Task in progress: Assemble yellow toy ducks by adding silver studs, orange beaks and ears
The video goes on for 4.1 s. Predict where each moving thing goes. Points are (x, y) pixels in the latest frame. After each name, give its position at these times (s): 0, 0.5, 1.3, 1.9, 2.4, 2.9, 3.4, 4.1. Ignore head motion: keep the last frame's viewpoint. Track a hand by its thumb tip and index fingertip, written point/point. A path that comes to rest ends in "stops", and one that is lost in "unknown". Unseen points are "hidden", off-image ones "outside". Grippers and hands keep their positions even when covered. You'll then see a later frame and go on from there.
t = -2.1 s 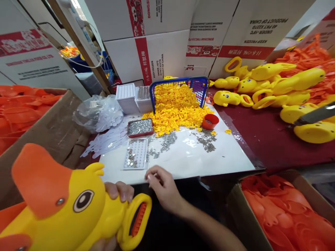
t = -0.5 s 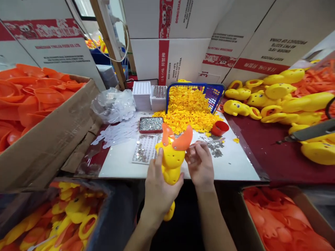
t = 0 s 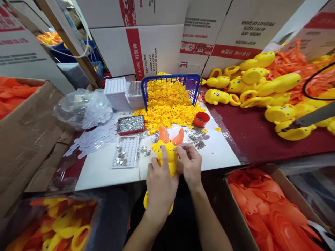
yellow toy duck with two orange beak halves: (167, 157) (165, 154) (165, 152) (175, 165) (173, 166) (175, 167) (175, 167) (172, 173)
white plastic pull tab: (186, 144) (184, 142) (182, 139) (187, 151) (192, 153) (167, 169) (165, 167) (158, 175)
left hand: (172, 166)/(163, 145) (167, 166)/(165, 146) (165, 166)/(163, 145) (156, 148)/(156, 158) (155, 148)/(156, 161) (156, 150)/(158, 160) (156, 150)/(161, 159) (151, 159)/(153, 170)
right hand: (178, 147)/(177, 150) (176, 149)/(171, 151) (175, 147)/(171, 152) (179, 149)/(178, 149) (180, 149)/(176, 152) (174, 151)/(180, 136) (173, 150)/(172, 139) (168, 161)/(168, 144)

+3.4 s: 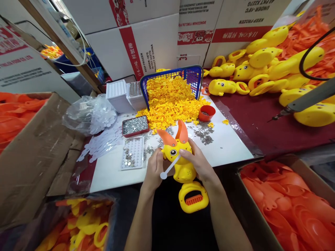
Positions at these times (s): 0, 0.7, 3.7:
white plastic pull tab: (171, 166) (165, 175) hidden
left hand: (160, 150)/(166, 158) (156, 159)/(159, 170) unknown
right hand: (178, 149)/(176, 137) (174, 161)/(173, 143) (123, 238)/(129, 236)

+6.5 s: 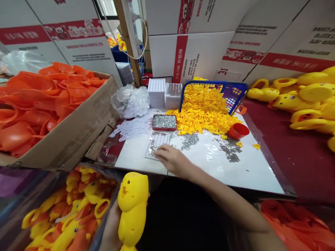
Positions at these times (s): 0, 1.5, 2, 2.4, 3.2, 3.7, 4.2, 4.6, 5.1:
yellow toy duck body with handle: (132, 213) (147, 217) (149, 217) (155, 216) (175, 209) (175, 214) (175, 214) (179, 213) (177, 205)
silver button batteries: hidden hidden hidden hidden (174, 170) (182, 167) (180, 176) (186, 181) hidden
left hand: (131, 192)/(139, 189) (142, 191)/(155, 185) (145, 190)/(149, 177) (153, 190)/(149, 173) (171, 180)/(161, 167) (173, 184)/(161, 172) (172, 185)/(159, 171) (177, 189)/(160, 169) (181, 192)/(160, 168)

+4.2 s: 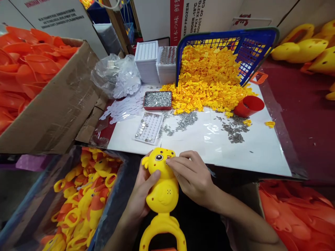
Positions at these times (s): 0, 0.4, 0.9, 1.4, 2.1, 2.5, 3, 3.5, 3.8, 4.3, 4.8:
yellow toy duck body with handle: (163, 194) (166, 194) (164, 187) (182, 177) (188, 162) (189, 159) (192, 164) (193, 164) (192, 165) (195, 167) (199, 169)
small yellow battery cover: hidden hidden hidden hidden hidden hidden hidden (215, 147) (212, 141) (212, 141) (206, 147)
silver button batteries: (168, 160) (174, 165) hidden hidden (196, 140) (196, 134) (194, 141) (195, 143) (195, 143) (197, 146) hidden
left hand: (159, 168)/(151, 153) (163, 172)/(151, 151) (168, 175)/(151, 150) (172, 164)/(163, 146) (172, 136)/(169, 152) (175, 134)/(171, 135) (195, 150)/(191, 131) (196, 152)/(192, 134) (196, 152)/(192, 134) (196, 153)/(192, 135) (201, 156)/(200, 138)
right hand: (175, 166)/(165, 163) (177, 165)/(172, 168) (182, 166)/(177, 169) (186, 154)/(179, 137) (220, 111)/(214, 107) (224, 112)/(213, 112) (212, 152)/(202, 148) (218, 150)/(214, 150) (214, 137)/(215, 140) (213, 147)/(204, 144) (210, 157)/(201, 152)

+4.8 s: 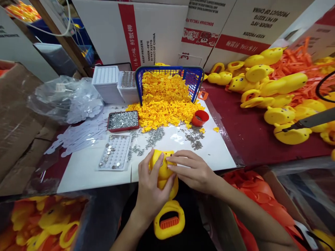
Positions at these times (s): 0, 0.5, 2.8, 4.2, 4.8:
yellow toy duck body with handle: (167, 185) (170, 185) (176, 186) (198, 187) (197, 186)
grey electric screwdriver: (316, 120) (316, 120) (311, 110) (303, 156) (316, 166)
left hand: (168, 171)/(164, 154) (169, 172)/(171, 158) (172, 159)/(176, 158) (201, 161)/(204, 162) (201, 161)/(204, 161)
right hand: (175, 170)/(166, 168) (185, 142)/(178, 138) (321, 106)/(290, 114) (278, 154)/(270, 152) (273, 157)/(267, 152)

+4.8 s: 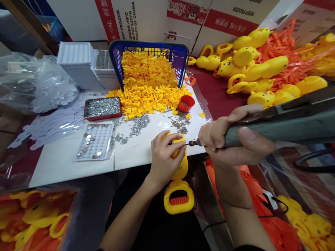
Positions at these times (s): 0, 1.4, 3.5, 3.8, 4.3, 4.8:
yellow toy duck body with handle: (179, 167) (178, 170) (153, 191) (155, 193) (154, 202) (140, 197)
orange plastic beak half: hidden hidden (230, 165) (234, 165) (165, 168) (153, 165)
left hand: (184, 144)/(187, 144) (182, 149)/(182, 145) (162, 186)/(150, 158) (166, 191)/(156, 159) (157, 184)/(147, 158) (146, 179)/(132, 154)
right hand: (241, 128)/(237, 125) (214, 154)/(204, 143) unknown

